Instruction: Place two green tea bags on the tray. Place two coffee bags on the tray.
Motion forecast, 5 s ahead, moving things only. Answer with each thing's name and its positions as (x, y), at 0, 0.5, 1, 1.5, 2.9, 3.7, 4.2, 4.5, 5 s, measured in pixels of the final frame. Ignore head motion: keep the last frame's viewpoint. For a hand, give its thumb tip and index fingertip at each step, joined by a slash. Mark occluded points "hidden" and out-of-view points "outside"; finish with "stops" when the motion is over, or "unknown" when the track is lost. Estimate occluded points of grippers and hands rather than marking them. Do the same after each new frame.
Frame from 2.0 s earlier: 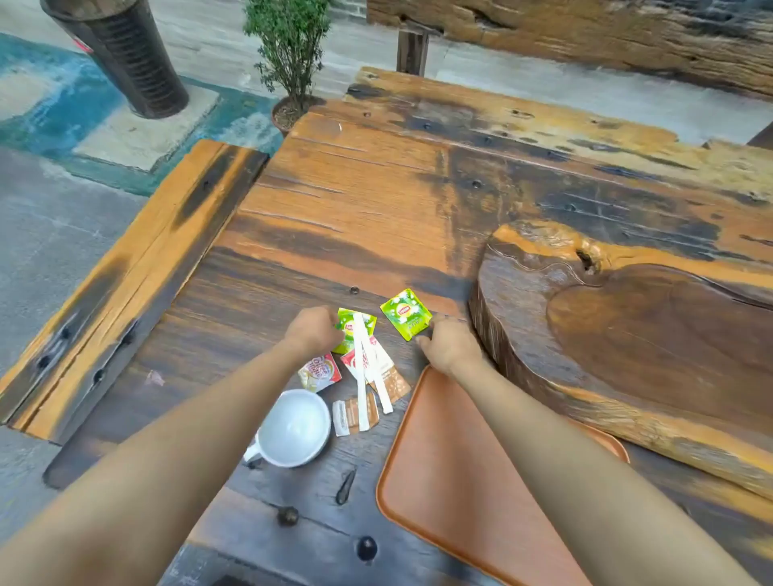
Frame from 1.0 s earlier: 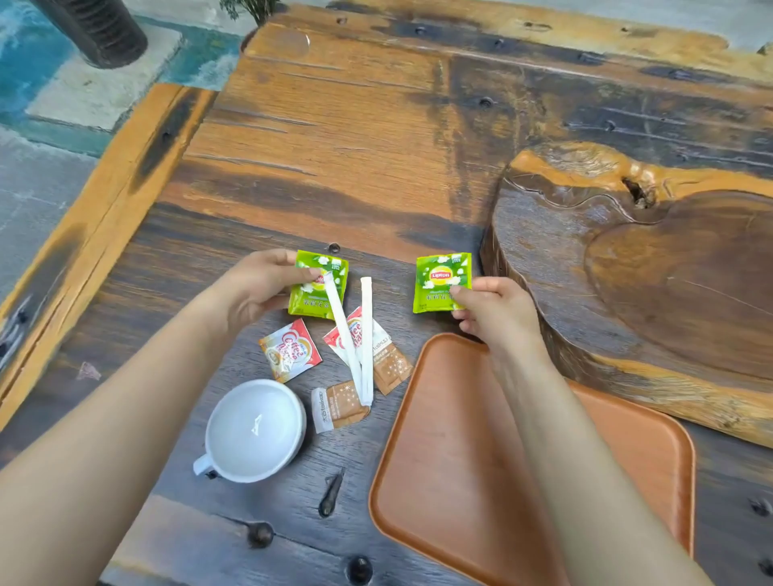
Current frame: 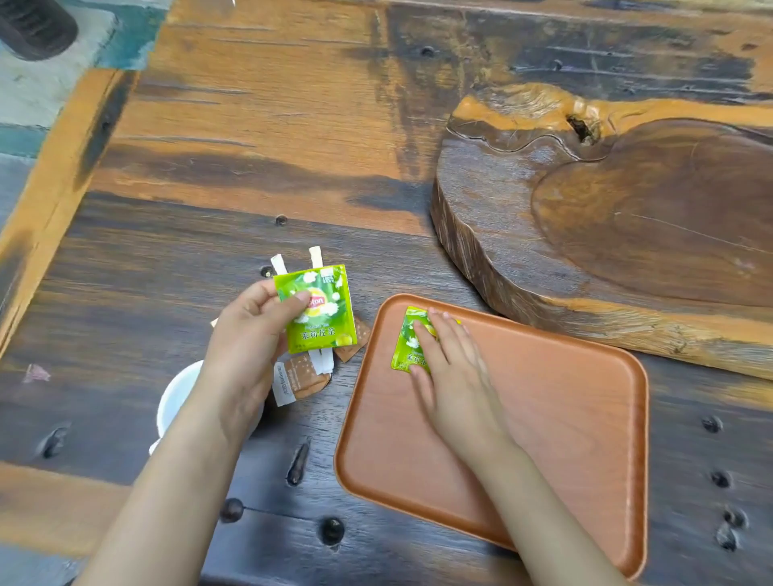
green Lipton tea bag: (415, 338) (433, 320) (430, 343) stops
green Lipton tea bag: (316, 308) (417, 361) (477, 358) stops
red and white Coffee-mate packet: (310, 307) (310, 307) (310, 307) (310, 307) (302, 305) (417, 417) (411, 410) (409, 407) (418, 417)
red and white Coffee-mate packet: (244, 329) (244, 329) (244, 329) (244, 329) (242, 317) (308, 360) (334, 369) (353, 380) (375, 391)
left hand: (311, 293)/(314, 285) (416, 345)/(417, 331) (429, 375)/(429, 351) (428, 373)/(429, 351) (250, 315)/(232, 301) (309, 368)/(316, 333) (333, 372)/(338, 342) (353, 382)/(358, 353) (373, 392)/(377, 361)
right hand: (416, 365)/(418, 324) (432, 367)/(441, 336) (496, 359)/(502, 339) (458, 381)/(466, 343) (308, 292)/(313, 295) (430, 435)/(451, 408) (410, 443)/(409, 407) (405, 440)/(406, 405) (434, 422)/(434, 404)

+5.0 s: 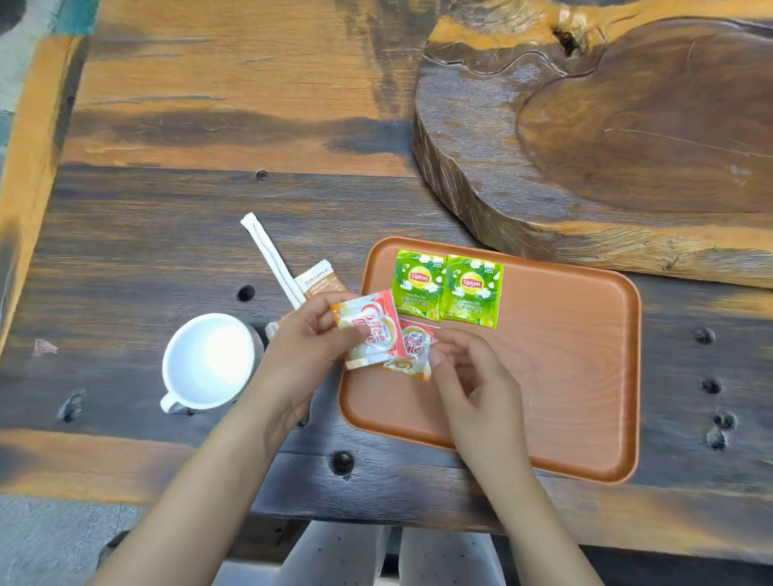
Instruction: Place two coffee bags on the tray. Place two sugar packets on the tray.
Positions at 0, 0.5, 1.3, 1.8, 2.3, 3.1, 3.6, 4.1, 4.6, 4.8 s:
red and white Coffee-mate packet: (370, 329) (455, 354) (513, 361) (462, 363) (459, 356) (461, 360) stops
brown sugar packet: (321, 283) (321, 283) (321, 283) (321, 283) (321, 283) (321, 283) (316, 283) (391, 300) (392, 407) (394, 406)
brown sugar packet: (294, 331) (294, 331) (294, 331) (294, 331) (294, 331) (300, 329) (303, 328) (271, 298) (324, 325) (326, 326)
left hand: (368, 331)/(369, 300) (435, 345)/(442, 321) (431, 357)/(437, 334) (414, 364)/(419, 341) (416, 366)/(420, 342) (320, 303)/(315, 294) (294, 309)/(276, 287) (269, 297)/(260, 300) (324, 323)/(320, 316) (325, 322)/(322, 315)
right hand: (428, 351)/(427, 335) (456, 354)/(459, 339) (521, 361)/(521, 362) (469, 366)/(482, 368) (451, 371)/(458, 345) (402, 312)/(406, 296) (328, 276)/(331, 252) (384, 297)/(389, 280) (397, 412)/(383, 394) (408, 411)/(401, 378)

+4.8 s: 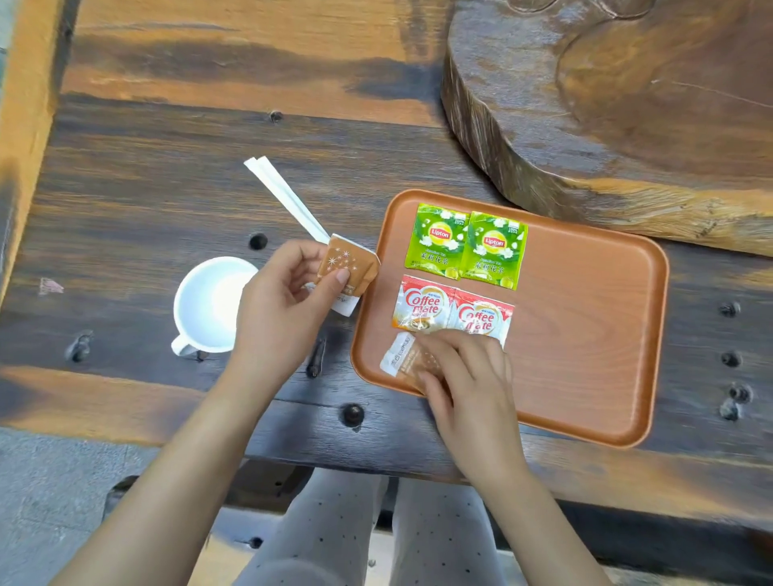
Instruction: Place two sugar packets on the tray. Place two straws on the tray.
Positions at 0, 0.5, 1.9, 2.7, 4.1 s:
brown sugar packet: (347, 273) (368, 302) (459, 375) hidden (465, 378)
white paper-wrapped straw: (297, 205) (297, 205) (297, 205) (297, 205) (459, 154)
white paper-wrapped straw: (289, 208) (289, 208) (289, 208) (289, 208) (436, 160)
left hand: (346, 269)/(345, 259) (372, 299)/(374, 286) (416, 380)/(422, 357) (349, 296)/(352, 282) (446, 158)/(448, 150)
right hand: (423, 367)/(419, 333) (413, 377)/(399, 362) (471, 383)/(474, 354) (425, 328)/(420, 318) (454, 210)/(472, 223)

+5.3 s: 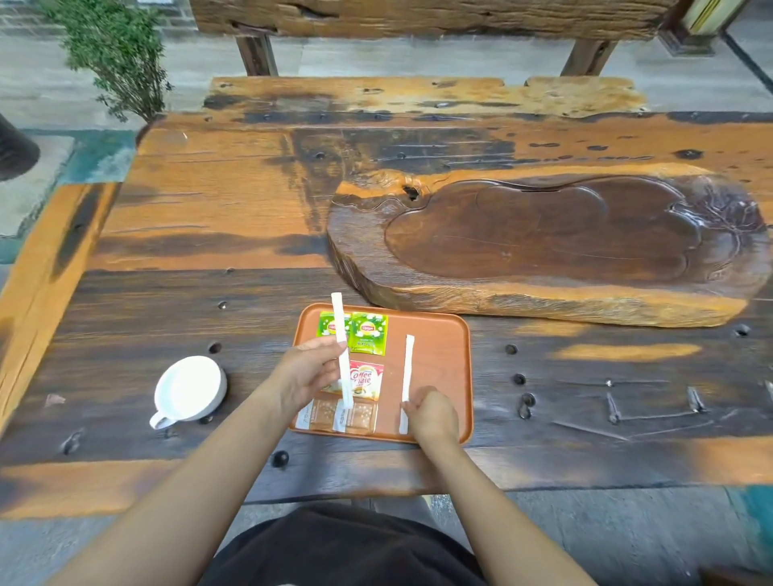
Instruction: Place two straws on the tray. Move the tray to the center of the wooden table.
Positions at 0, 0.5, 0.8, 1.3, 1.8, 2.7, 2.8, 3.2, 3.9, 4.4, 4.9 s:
white paper-wrapped straw: (343, 350) (381, 351) (392, 349) (433, 381) (435, 385) (439, 376) (439, 376) (446, 388) stops
orange-brown rectangular tray: (382, 372) (382, 372) (382, 372) (382, 372) (378, 372) (378, 372) (378, 372) (378, 372) (381, 375) (412, 380) (457, 350)
left hand: (348, 344)/(348, 338) (388, 349)/(386, 342) (399, 348)/(396, 340) (293, 388)/(290, 372) (286, 397)/(280, 382) (276, 402)/(285, 386) (276, 402)/(286, 386) (274, 396)/(286, 384) (277, 401)/(288, 394) (309, 411)/(323, 404) (355, 382)/(364, 369)
right hand: (407, 398)/(418, 401) (380, 378)/(384, 381) (393, 373)/(397, 373) (434, 395)/(437, 404) (436, 404)/(440, 402) (417, 395)/(413, 383) (417, 395)/(412, 384) (468, 377)/(471, 373) (472, 419)/(477, 412) (514, 427)/(520, 420) (571, 396)/(578, 392)

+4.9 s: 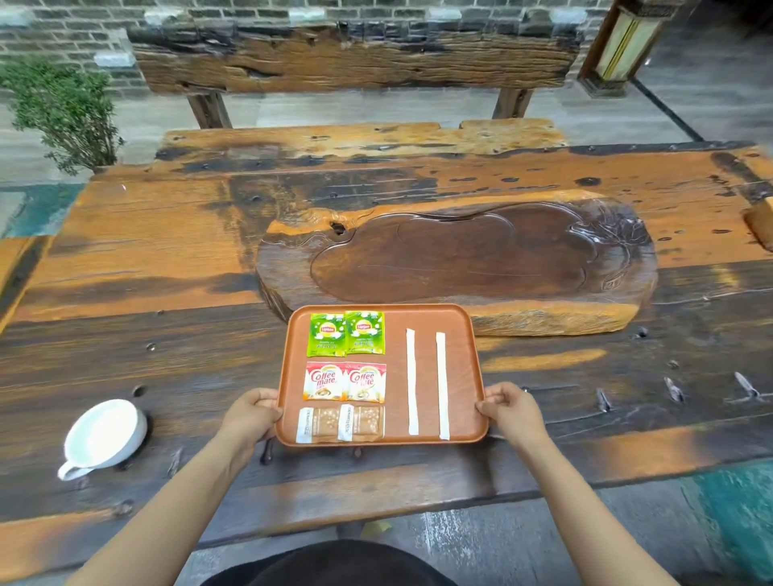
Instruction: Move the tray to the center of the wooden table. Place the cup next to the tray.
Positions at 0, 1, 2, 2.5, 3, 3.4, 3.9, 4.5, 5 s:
orange-brown rectangular tray: (382, 373) (453, 279) (468, 270) (468, 259) stops
white cup: (105, 435) (105, 435) (105, 435) (105, 435) (105, 435) (111, 429) (171, 384) (319, 290) (373, 262)
left hand: (275, 412)/(285, 399) (379, 292)/(379, 283) (400, 280)/(395, 272) (289, 368)/(296, 366) (107, 485)/(118, 480) (80, 463)/(96, 461) (148, 418)/(150, 422) (290, 304)/(293, 306) (346, 265)/(348, 269)
right hand: (481, 407)/(484, 402) (531, 285)/(529, 283) (546, 271)/(546, 269) (422, 320)/(416, 313) (293, 389)/(298, 360) (300, 392)/(304, 362) (304, 392)/(304, 360) (389, 377)/(389, 359) (407, 375)/(410, 356)

